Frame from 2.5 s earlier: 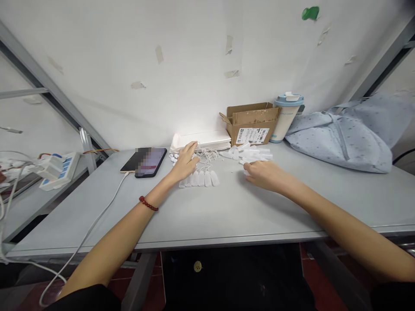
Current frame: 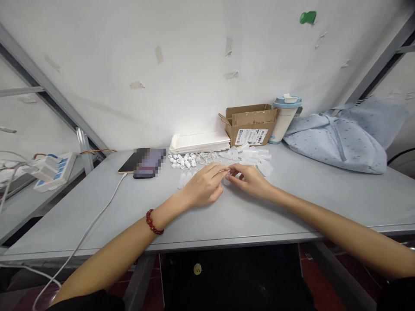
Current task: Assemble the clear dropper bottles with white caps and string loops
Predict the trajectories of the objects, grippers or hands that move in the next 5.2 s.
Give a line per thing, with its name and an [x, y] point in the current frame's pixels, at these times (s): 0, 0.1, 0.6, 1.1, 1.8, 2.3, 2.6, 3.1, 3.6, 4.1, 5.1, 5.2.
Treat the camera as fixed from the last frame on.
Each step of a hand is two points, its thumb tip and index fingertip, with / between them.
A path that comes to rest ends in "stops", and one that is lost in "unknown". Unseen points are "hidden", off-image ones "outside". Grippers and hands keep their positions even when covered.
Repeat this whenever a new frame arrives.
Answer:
clear plastic dropper bottle: [228, 178] [227, 178] [227, 176] [228, 175] [225, 178] [224, 180] [221, 180] stops
left hand: [220, 182]/[231, 175] [220, 182]/[231, 174] [220, 181]/[230, 176] [220, 181]/[227, 181] [226, 187]/[230, 175] [226, 187]/[228, 174] [222, 185]/[224, 173] [222, 186]/[221, 177] [221, 186]/[221, 170] [221, 186]/[221, 168] [187, 159]/[191, 159] [180, 159]/[184, 158]

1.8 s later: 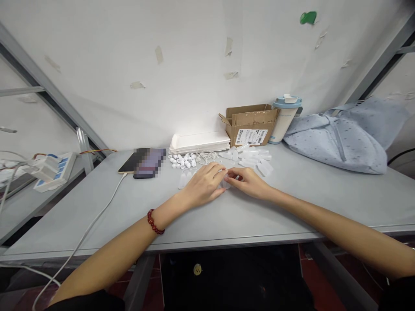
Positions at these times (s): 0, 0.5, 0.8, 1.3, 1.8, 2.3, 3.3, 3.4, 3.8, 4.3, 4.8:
left hand: [226, 188]/[230, 175] [227, 187]/[229, 175] [222, 185]/[224, 174] [222, 186]/[221, 177] [222, 186]/[222, 170] [221, 186]/[221, 168] [187, 159]/[192, 159] [181, 159]/[184, 158] [180, 161]/[183, 160] [200, 165]/[200, 164] [197, 157]/[198, 148]
right hand: [227, 178]/[226, 182] [226, 177]/[224, 181] [225, 179]/[222, 177] [225, 181]/[223, 180] [225, 181]/[222, 180] [225, 182]/[222, 182] [226, 183]/[223, 183] [226, 183]/[223, 183] [230, 174]/[228, 174] [242, 164]/[238, 158] [242, 165]/[239, 158]

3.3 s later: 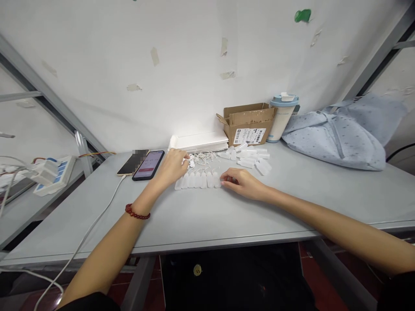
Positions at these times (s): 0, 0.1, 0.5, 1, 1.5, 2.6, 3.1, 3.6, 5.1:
clear plastic dropper bottle: hidden hidden hidden hidden hidden hidden [236, 166] [237, 166] [226, 175]
left hand: [186, 160]/[190, 160] [179, 160]/[182, 159] [178, 162]/[182, 161] [198, 165]/[199, 164] [195, 158]/[196, 149] [193, 159]/[197, 158] [194, 157]/[194, 159] [193, 156]/[194, 158] [221, 180]/[228, 175]
right hand: [224, 183]/[221, 183] [224, 183]/[221, 183] [228, 174]/[226, 174] [240, 164]/[237, 158] [240, 165]/[237, 158] [242, 168]/[239, 165] [241, 168]/[239, 167] [240, 168]/[239, 168] [223, 179]/[221, 169]

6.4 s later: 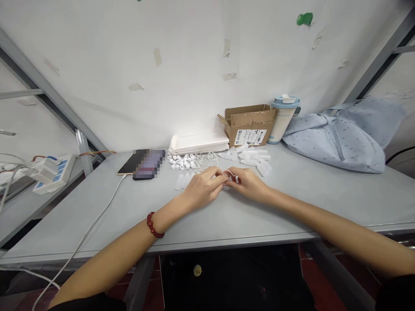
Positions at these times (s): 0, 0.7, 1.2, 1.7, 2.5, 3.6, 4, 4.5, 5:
left hand: [221, 182]/[228, 181] [231, 192]/[232, 174] [227, 188]/[228, 175] [226, 187]/[227, 176] [226, 189]/[226, 172] [215, 171]/[217, 176] [220, 167]/[219, 173] [221, 167]/[219, 172] [220, 167]/[213, 175]
right hand: [223, 182]/[228, 181] [226, 178]/[225, 181] [227, 176]/[225, 176] [227, 179]/[225, 178] [227, 179]/[226, 180] [229, 176]/[227, 177] stops

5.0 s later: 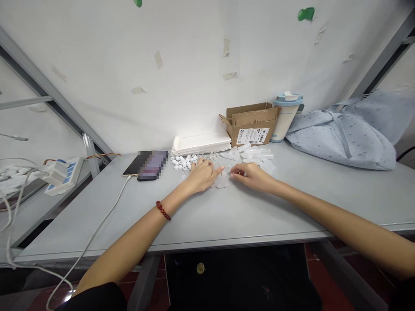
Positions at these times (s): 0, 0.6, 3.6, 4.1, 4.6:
small white cap with string: hidden [199, 160] [192, 166] stops
left hand: [222, 167]/[216, 174] [207, 159]/[209, 154] [197, 162]/[201, 162] stops
right hand: [232, 175]/[231, 177] [251, 157]/[247, 154] unknown

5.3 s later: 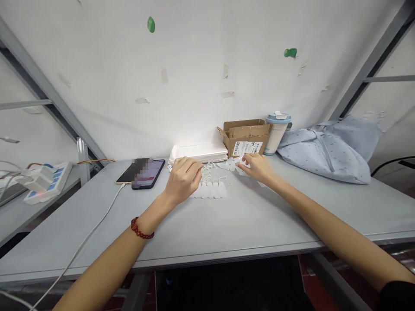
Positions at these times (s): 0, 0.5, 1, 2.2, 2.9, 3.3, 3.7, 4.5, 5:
clear plastic dropper bottle: hidden [237, 167] [227, 165] [219, 176] [219, 187] [223, 179] [224, 182] [226, 184] [231, 183]
small white cap with string: hidden hidden hidden [208, 177] [216, 181] [219, 178] [221, 176] [223, 177] [230, 176]
left hand: [198, 169]/[204, 170] [203, 174]/[208, 175] [201, 167]/[201, 166] [214, 175]/[214, 175] [220, 185]/[220, 185] [221, 184]/[219, 179] [226, 192]/[225, 175] [226, 191]/[229, 174] [233, 189]/[235, 177]
right hand: [238, 165]/[243, 164] [239, 169]/[237, 165] [233, 165]/[231, 166] [224, 180]/[223, 177] [221, 190]/[219, 181] [225, 178]/[222, 176] [225, 177]/[219, 177] [225, 177]/[223, 183] [231, 177]/[237, 188]

